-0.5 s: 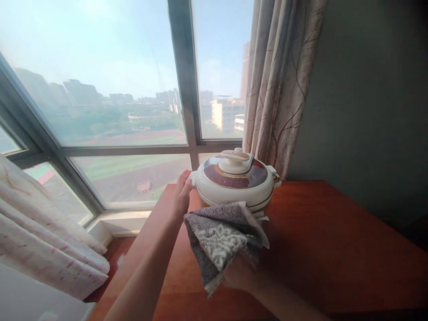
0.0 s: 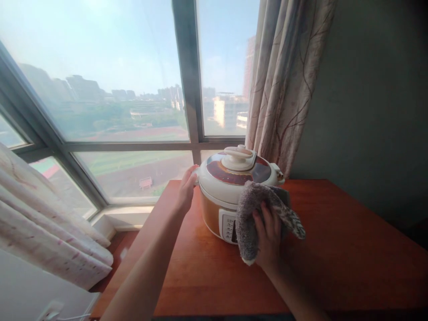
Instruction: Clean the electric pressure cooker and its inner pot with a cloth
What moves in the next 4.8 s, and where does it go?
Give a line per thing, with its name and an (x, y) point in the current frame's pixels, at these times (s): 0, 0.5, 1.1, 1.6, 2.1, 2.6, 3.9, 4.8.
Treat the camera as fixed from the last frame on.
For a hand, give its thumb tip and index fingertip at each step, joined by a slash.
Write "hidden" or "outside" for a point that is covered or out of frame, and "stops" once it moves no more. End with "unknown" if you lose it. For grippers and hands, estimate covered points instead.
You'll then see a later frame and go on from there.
gray patterned cloth: (261, 212) (282, 211) (237, 271) (259, 249) (283, 226) (271, 230) (238, 177) (275, 172)
right hand: (246, 232)/(252, 211) (274, 207)/(269, 204) (250, 259)/(241, 253) unknown

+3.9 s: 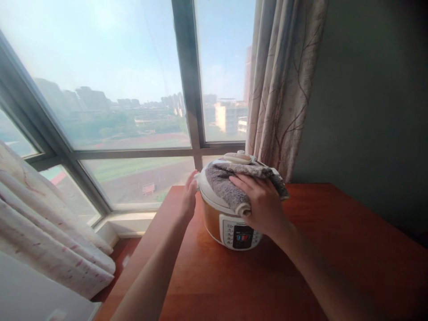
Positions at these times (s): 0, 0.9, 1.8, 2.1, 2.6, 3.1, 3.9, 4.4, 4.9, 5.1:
gray patterned cloth: (237, 182) (274, 176) (261, 162) (260, 179) (211, 192) (157, 186) (211, 164) (195, 170) (193, 172) (193, 173)
left hand: (196, 179)/(199, 171) (195, 180)/(197, 172) (194, 181)/(197, 172) (192, 187)/(192, 180) (200, 219)/(202, 189) (183, 203)/(172, 184) (212, 167)/(219, 160) (202, 170)/(203, 169) (202, 175)/(201, 175) (202, 175)/(201, 175)
right hand: (239, 205)/(229, 179) (273, 186)/(271, 174) (262, 170)/(259, 166) (254, 193)/(252, 174) (199, 196)/(196, 195) (252, 174)/(242, 168) (253, 186)/(246, 176) (251, 179)/(246, 168) (227, 157)/(234, 150) (225, 160)/(232, 153)

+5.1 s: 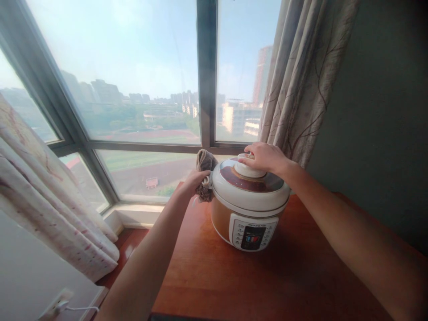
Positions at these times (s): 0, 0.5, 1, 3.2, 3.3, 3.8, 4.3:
white and brown cooker lid: (250, 180) (251, 180) (278, 155) (336, 254) (336, 255) (347, 247) (347, 247)
right hand: (239, 159)/(245, 154) (240, 161)/(248, 161) (269, 131)/(275, 127) (322, 226)/(328, 222) (320, 222)/(328, 223) (291, 181)/(292, 177) (288, 182)/(287, 175)

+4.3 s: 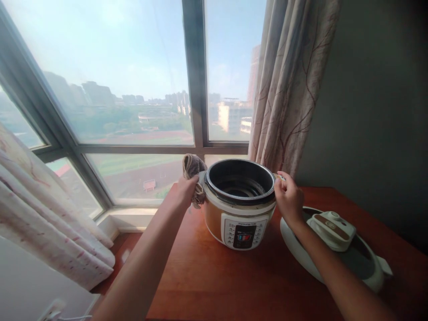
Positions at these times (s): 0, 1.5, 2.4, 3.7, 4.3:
gray patterned cloth: (193, 173) (202, 160) (217, 153) hidden (195, 231)
white and gold pressure cooker body: (239, 219) (237, 189) (240, 182) stops
black metal inner pot: (240, 182) (238, 163) (239, 162) (250, 233) (247, 261)
left hand: (199, 177)/(198, 175) (205, 161)/(205, 161) (217, 161)/(214, 154) unknown
right hand: (278, 179)/(277, 173) (267, 161)/(265, 160) (261, 164)/(262, 166) (301, 219)/(293, 196) (285, 252)/(279, 235)

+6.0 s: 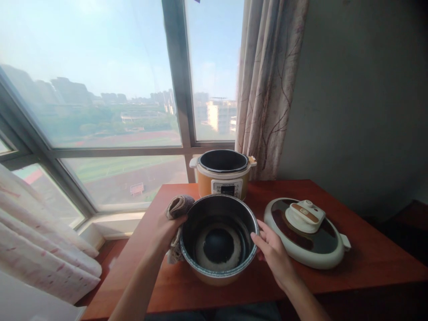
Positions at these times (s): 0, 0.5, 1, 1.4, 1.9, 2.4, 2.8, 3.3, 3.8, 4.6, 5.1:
gray patterned cloth: hidden (175, 217) (215, 212) (237, 232) (240, 253) (229, 230) (225, 246) (232, 280) (230, 274) (226, 278) (229, 267)
black metal inner pot: (219, 239) (220, 239) (219, 254) (216, 236) (216, 236) (216, 236) (216, 236) (216, 236) (216, 236) (215, 230) (215, 232)
right hand: (250, 231)/(248, 222) (251, 230)/(249, 220) (253, 230)/(250, 222) (257, 228)/(253, 220) (262, 238)/(263, 219) (242, 214)/(238, 208) (245, 234)/(232, 231) (258, 289)/(242, 284) (233, 304)/(224, 263) (226, 308)/(224, 267) (226, 298)/(228, 266)

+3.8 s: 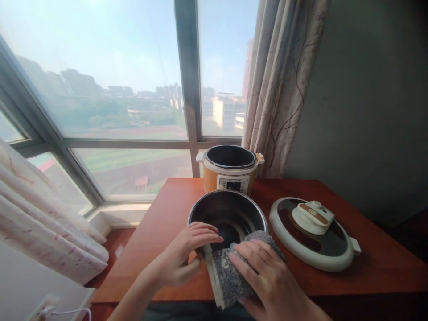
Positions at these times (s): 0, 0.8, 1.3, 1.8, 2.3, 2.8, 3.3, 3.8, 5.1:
gray patterned cloth: (237, 270) (233, 274) (236, 263) (247, 263) (244, 267) (247, 273) (249, 270) (245, 274) (242, 275)
black metal inner pot: (227, 227) (227, 226) (227, 228) (227, 231) (236, 231) (232, 237) (232, 236) (234, 238) (233, 254)
left hand: (202, 258)/(226, 244) (205, 245)/(210, 249) (205, 244)/(207, 251) (201, 237)/(205, 245) (212, 260)/(226, 251) (196, 236)/(198, 250) (201, 261)/(203, 272) (214, 263)/(216, 279) (214, 266)/(217, 283)
right hand: (240, 300)/(232, 259) (233, 303)/(230, 262) (233, 294)/(234, 262) (250, 283)/(251, 264) (234, 295)/(234, 274) (250, 305)/(253, 281) (244, 294)/(252, 279) (236, 296)/(248, 278) (233, 298)/(241, 281)

